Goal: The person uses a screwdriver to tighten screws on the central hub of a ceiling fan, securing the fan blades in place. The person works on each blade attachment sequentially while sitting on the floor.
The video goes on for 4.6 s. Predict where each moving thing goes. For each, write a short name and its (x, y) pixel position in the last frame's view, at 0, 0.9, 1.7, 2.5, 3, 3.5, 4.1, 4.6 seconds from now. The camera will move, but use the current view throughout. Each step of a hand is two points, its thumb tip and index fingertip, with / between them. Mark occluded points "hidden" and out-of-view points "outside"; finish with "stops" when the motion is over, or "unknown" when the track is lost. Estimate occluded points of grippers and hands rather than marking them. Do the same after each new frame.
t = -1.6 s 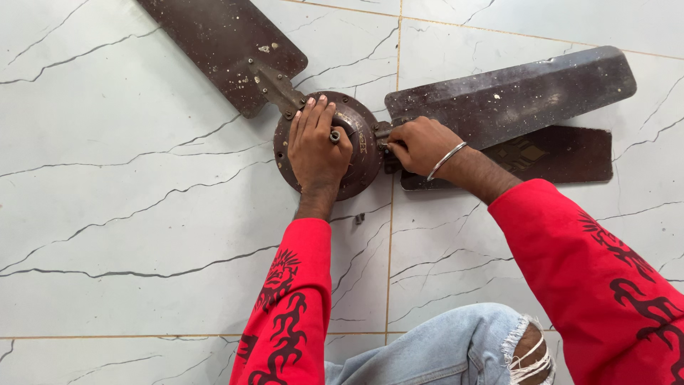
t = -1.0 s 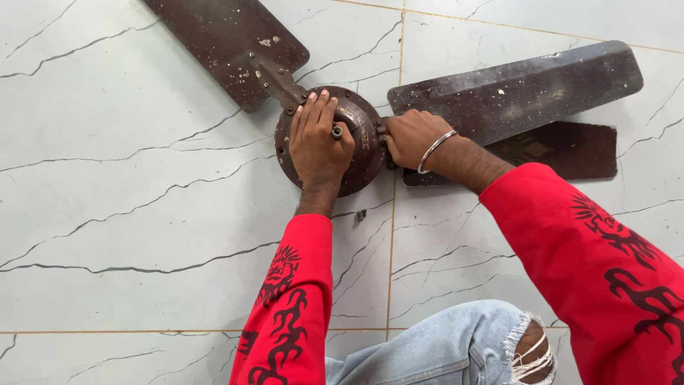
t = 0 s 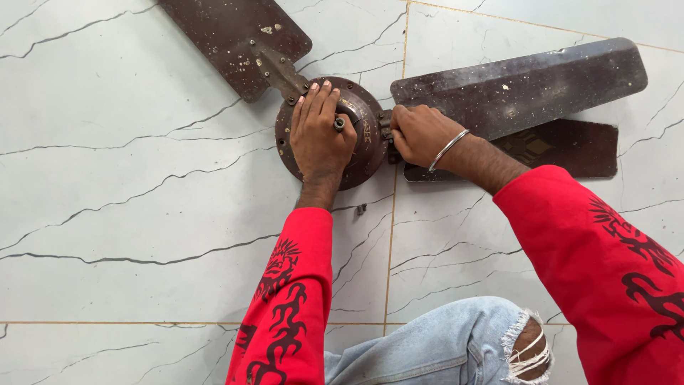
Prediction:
right hand: (396, 133)/(400, 129) (393, 142)/(395, 139) (398, 135)/(410, 146) (395, 133)/(399, 130) (399, 125)/(409, 132) (397, 128)/(405, 133) (407, 135)/(413, 138) (398, 140)/(398, 135)

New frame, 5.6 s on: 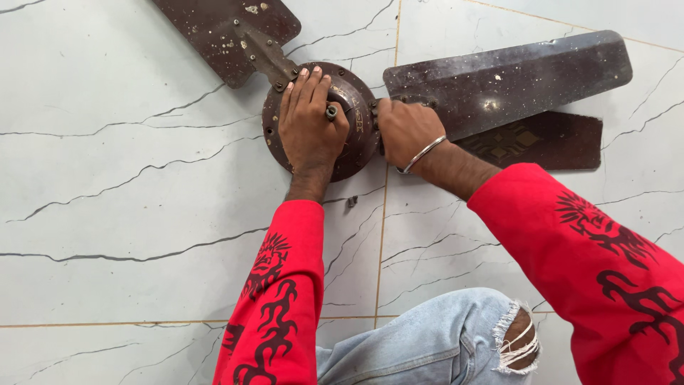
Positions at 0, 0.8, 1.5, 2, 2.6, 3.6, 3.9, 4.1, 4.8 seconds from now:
right hand: (396, 129)/(395, 118) (392, 118)/(397, 117) (392, 121)/(399, 115) (391, 123)/(400, 115) (391, 130)/(387, 123) (383, 138)/(385, 134) (387, 121)/(391, 117) (393, 116)/(399, 114) (384, 122)/(397, 121)

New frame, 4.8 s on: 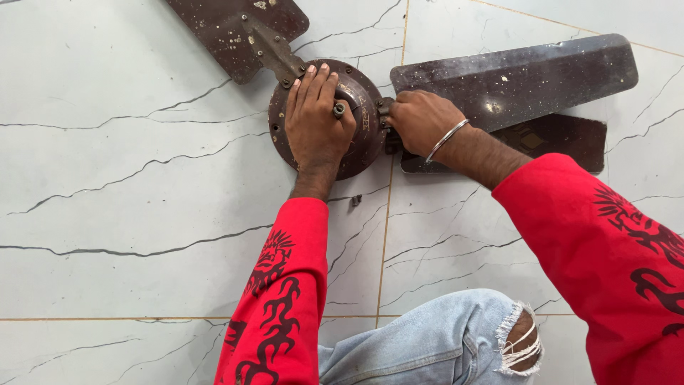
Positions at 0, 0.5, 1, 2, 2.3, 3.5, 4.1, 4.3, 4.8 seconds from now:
small metal hex key: (387, 120) (386, 121) (389, 120) (394, 119) (392, 118) (390, 118) (401, 117) stops
right hand: (387, 121)/(401, 121) (391, 117)/(395, 121) (398, 125)/(409, 117) (400, 118)/(402, 115) (395, 121)/(403, 120) (402, 116)/(396, 112) (405, 119)/(415, 125) (403, 118)/(409, 117) (401, 127)/(407, 126)

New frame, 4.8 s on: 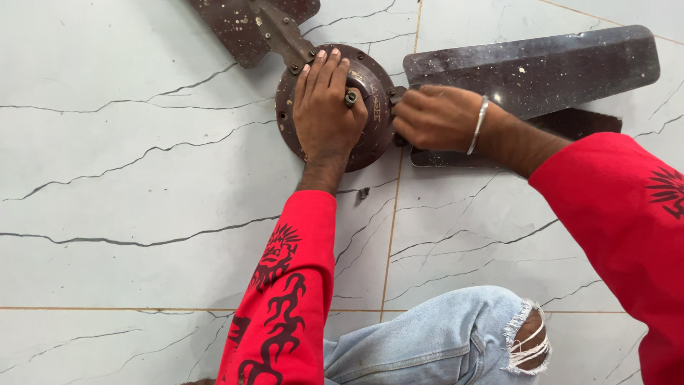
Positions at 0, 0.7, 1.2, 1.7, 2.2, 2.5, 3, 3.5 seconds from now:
right hand: (411, 119)/(417, 117) (415, 105)/(416, 106) (406, 116)/(413, 114) (410, 107)/(408, 108) (413, 120)/(406, 115) (404, 114)/(409, 111) stops

